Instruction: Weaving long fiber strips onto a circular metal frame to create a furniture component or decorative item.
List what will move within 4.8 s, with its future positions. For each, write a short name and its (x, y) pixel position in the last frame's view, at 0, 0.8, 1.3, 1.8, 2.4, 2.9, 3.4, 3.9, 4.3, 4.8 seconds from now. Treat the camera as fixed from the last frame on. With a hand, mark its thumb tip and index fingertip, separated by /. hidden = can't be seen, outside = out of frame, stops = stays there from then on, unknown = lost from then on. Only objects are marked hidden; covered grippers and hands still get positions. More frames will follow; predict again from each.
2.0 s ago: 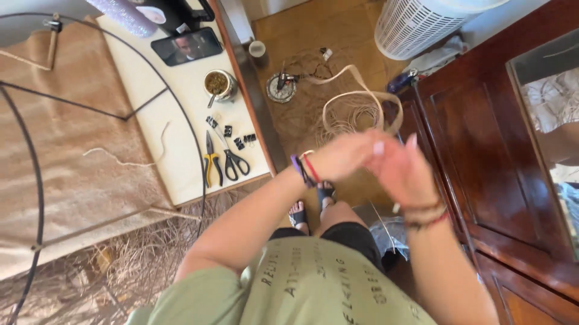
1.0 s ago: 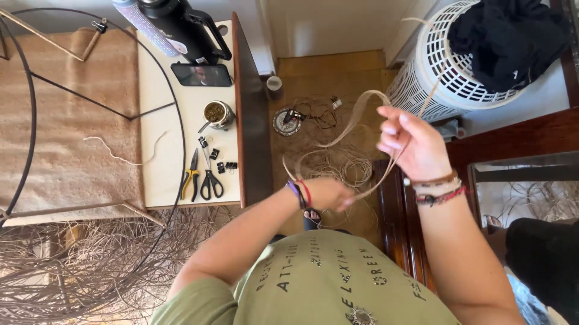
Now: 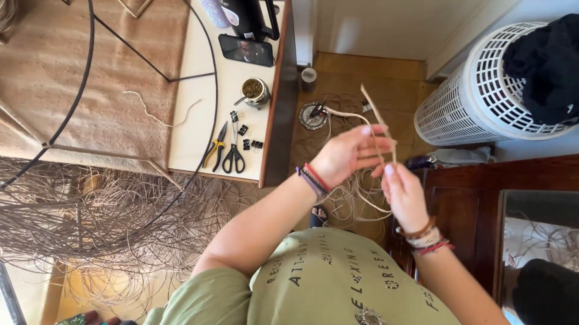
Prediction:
long tan fiber strand: (382, 161) (388, 168) (396, 166) (396, 139) (348, 165) (298, 176) (223, 197) (152, 225) (117, 259) (105, 261)
left hand: (369, 128)/(386, 130) (356, 134)/(372, 110) (359, 151)/(361, 141) (337, 133)/(332, 148) (339, 168)/(332, 179) (266, 186)/(268, 195) (151, 223)/(160, 223) (93, 248)/(106, 241) (47, 283)/(57, 258) (43, 292)/(55, 282)
right hand: (391, 167)/(376, 174) (394, 166)/(379, 174) (397, 158)/(375, 169) (445, 140)/(432, 132) (355, 164)/(337, 161) (324, 170)/(308, 169) (273, 178)/(261, 180) (199, 213)/(190, 218) (162, 251)/(163, 253) (149, 241)/(149, 243)

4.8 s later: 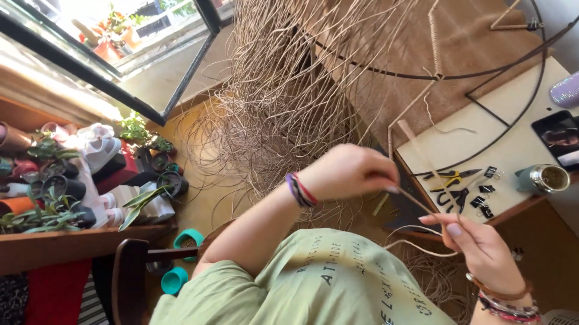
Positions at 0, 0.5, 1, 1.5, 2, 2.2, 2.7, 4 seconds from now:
long tan fiber strand: (421, 206) (420, 195) (385, 185) (388, 134) (365, 68) (352, 49) (319, 13) (375, 60)
left hand: (398, 189)/(396, 186) (385, 163)/(385, 156) (362, 146)/(379, 139) (364, 97)/(361, 77) (338, 21)/(341, 4) outside outside (276, 63)/(311, 42)
right hand: (452, 224)/(426, 216) (432, 238)/(407, 226) (403, 221)/(380, 211) (416, 159)/(402, 160) (395, 103)/(381, 106) (383, 85)/(369, 89) (417, 76)/(410, 72) (441, 88)/(432, 88)

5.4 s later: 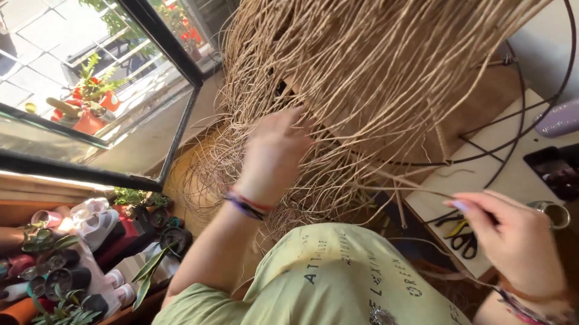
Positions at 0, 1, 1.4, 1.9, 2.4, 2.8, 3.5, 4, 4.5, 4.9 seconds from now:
long tan fiber strand: (412, 188) (395, 166) (425, 192) (394, 181) (390, 178) (391, 165) (500, 119) outside outside outside
left hand: (307, 142)/(308, 147) (315, 149)/(336, 149) (420, 215)/(433, 155) (347, 162)/(350, 159) (349, 148)/(349, 145) (345, 138)/(345, 141) (515, 173)/(511, 190) (504, 67)/(498, 18) (544, 33)/outside (538, 32)/outside
right hand: (460, 207)/(451, 200) (453, 196)/(444, 188) (408, 197)/(404, 186) (445, 210)/(438, 218) (438, 214)/(423, 213) (448, 202)/(437, 199) (555, 112)/(523, 98) outside outside outside

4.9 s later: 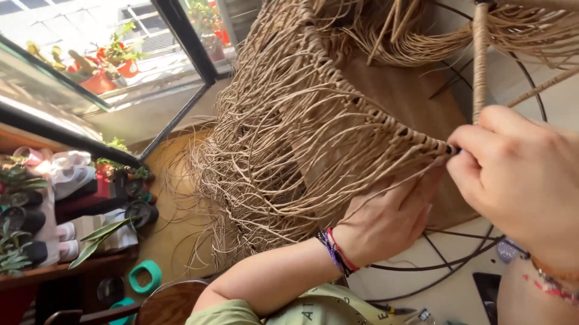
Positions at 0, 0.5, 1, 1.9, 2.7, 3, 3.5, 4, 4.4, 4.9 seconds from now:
long tan fiber strand: (451, 151) (475, 169) (455, 166) (441, 191) (416, 197) (428, 209) (429, 205) (431, 194) (422, 207) (417, 218)
left hand: (430, 201)/(444, 161) (421, 210)/(425, 195) (464, 201)/(450, 200) (417, 233)/(403, 223) (377, 238)/(379, 246) (431, 247)/(427, 193) (406, 229)/(417, 206) (426, 222)/(427, 210) (396, 228)/(414, 221) (437, 247)/(435, 220)
right hand: (472, 149)/(463, 154) (466, 189)/(508, 141) (419, 223)/(425, 229) (440, 218)/(430, 223) (426, 208)/(420, 207) (436, 217)/(423, 216) (439, 217)/(428, 218) (437, 218)/(420, 220) (426, 217)/(417, 217) (439, 210)/(430, 213)

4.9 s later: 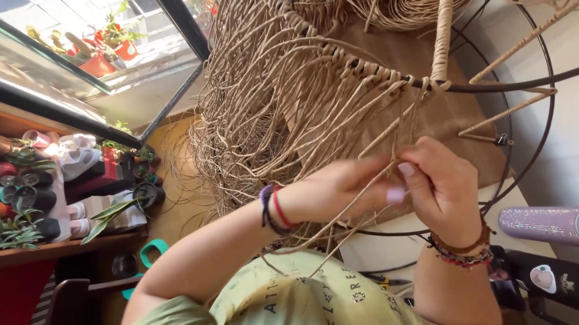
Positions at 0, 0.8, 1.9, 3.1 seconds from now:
left hand: (400, 197)/(407, 175) (359, 220)/(350, 230) (347, 237)/(343, 237) (332, 248)/(326, 246)
right hand: (406, 160)/(399, 166) (402, 163)/(389, 164) (397, 162)/(385, 157) (400, 160)/(390, 145)

